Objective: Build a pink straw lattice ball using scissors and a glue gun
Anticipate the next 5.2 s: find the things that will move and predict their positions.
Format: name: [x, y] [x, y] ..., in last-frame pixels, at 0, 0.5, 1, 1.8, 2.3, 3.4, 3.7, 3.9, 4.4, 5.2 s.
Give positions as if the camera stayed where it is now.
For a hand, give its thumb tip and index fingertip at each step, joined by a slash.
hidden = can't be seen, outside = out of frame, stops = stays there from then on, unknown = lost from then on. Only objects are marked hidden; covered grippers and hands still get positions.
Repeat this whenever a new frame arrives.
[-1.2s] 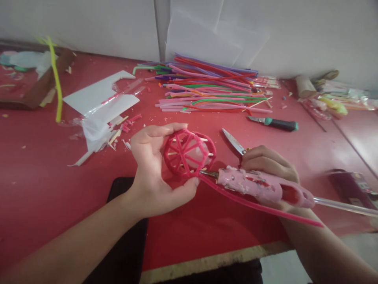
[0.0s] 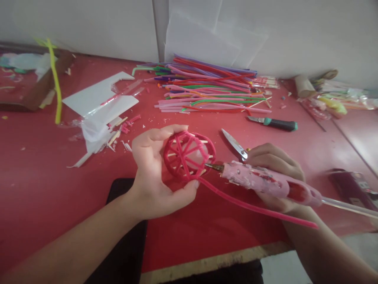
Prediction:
pink straw lattice ball: [190, 155] [189, 157] [189, 156] [184, 154] [181, 152] [196, 168] [198, 172] [199, 174] [197, 179] [196, 174]
pink hot glue gun: [269, 183] [272, 182] [273, 180] [275, 155] [275, 145] stops
left hand: [192, 182]/[177, 140] [195, 184]/[176, 140] [194, 182]/[176, 141] [193, 176]/[175, 138] [191, 172]/[174, 139] [200, 192]/[194, 149] [203, 196]/[198, 151] [202, 200]/[198, 156] [207, 208]/[203, 158] [210, 201]/[197, 151]

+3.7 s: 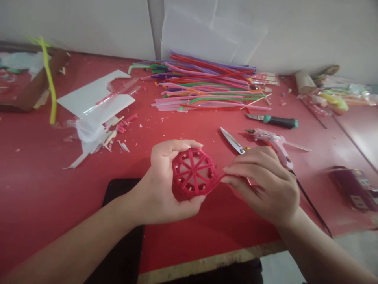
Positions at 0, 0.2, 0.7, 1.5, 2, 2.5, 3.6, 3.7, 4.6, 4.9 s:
pink straw lattice ball: [194, 172] [195, 174] [194, 179] [193, 174] [195, 174] [196, 173] [194, 175] [195, 175] [194, 173] [188, 165]
left hand: [200, 196]/[193, 151] [199, 200]/[194, 156] [204, 208]/[199, 158] [207, 201]/[193, 151] [207, 198]/[197, 154] [203, 188]/[199, 158] [205, 197]/[196, 157] [206, 197]/[198, 155] [198, 192]/[195, 161] [197, 185]/[185, 158]
right hand: [222, 176]/[223, 174] [222, 177]/[224, 175] [215, 184]/[217, 183] [216, 183]/[215, 183] [216, 185]/[216, 184] [217, 185]/[216, 185] [213, 186]/[207, 179] [212, 187]/[207, 179] [215, 186]/[209, 180] [220, 179]/[214, 180]

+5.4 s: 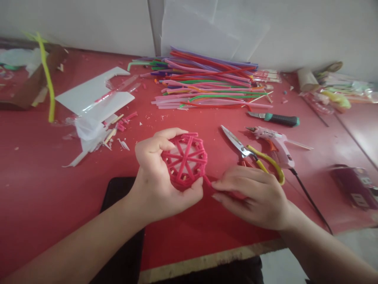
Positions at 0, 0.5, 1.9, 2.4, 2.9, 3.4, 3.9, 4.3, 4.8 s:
pink hot glue gun: [276, 141] [276, 141] [263, 157] [265, 170] [267, 186] [267, 187] [268, 184] [269, 183] [272, 180]
left hand: [199, 179]/[184, 154] [198, 182]/[183, 156] [189, 179]/[165, 147] [190, 178]/[166, 146] [189, 179]/[170, 145] [189, 180]/[171, 145] [188, 179]/[171, 146] [189, 181]/[171, 147] [191, 184]/[172, 149]
right hand: [217, 193]/[212, 191] [278, 139]/[279, 139] [246, 174]/[246, 173] unknown

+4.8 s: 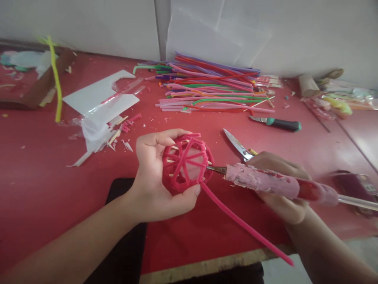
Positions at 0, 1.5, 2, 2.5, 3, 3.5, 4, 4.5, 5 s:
pink hot glue gun: [276, 184] hidden [275, 143] stops
left hand: [194, 186]/[178, 151] [198, 186]/[180, 149] [200, 180]/[182, 150] [196, 177]/[196, 159] [196, 174]/[197, 170] [198, 179]/[200, 179] [198, 182]/[199, 182] [200, 178]/[202, 175] [199, 183]/[201, 182]

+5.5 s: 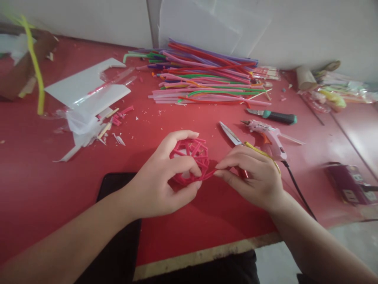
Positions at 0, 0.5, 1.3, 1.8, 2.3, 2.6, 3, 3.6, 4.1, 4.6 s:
pink straw lattice ball: [188, 163] [192, 166] [194, 170] [197, 161] [195, 159] [195, 159] [193, 158] [193, 161] [193, 160] [192, 157]
left hand: [193, 180]/[195, 181] [194, 185]/[198, 186] [193, 194]/[198, 187] [198, 188]/[198, 155] [199, 177]/[191, 136] [198, 178]/[192, 134] [199, 176]/[194, 135] [199, 179]/[196, 139] [200, 179]/[189, 138] [199, 174]/[199, 141]
right hand: [216, 171]/[217, 170] [215, 171]/[216, 170] [217, 176]/[210, 174] [217, 173]/[210, 174] [214, 176]/[204, 173] [215, 174]/[211, 177] [209, 169]/[214, 165] [213, 171]/[214, 169] stops

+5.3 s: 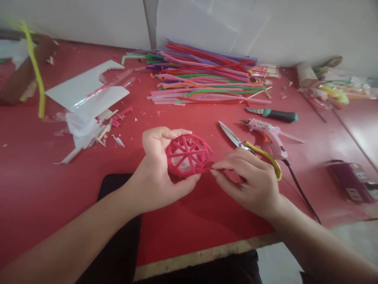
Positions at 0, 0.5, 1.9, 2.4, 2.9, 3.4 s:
pink straw lattice ball: [188, 156] [187, 155] [183, 151] [178, 149] [175, 145] [176, 146]
pink hot glue gun: [270, 134] [270, 134] [270, 133] [266, 143] [261, 157] [251, 181]
left hand: [197, 175]/[187, 141] [194, 174]/[180, 143] [187, 175]/[169, 140] [183, 171]/[158, 140] [180, 166]/[151, 137] [178, 168]/[150, 136]
right hand: [216, 169]/[215, 172] [216, 171]/[216, 176] [269, 141]/[275, 147] unknown

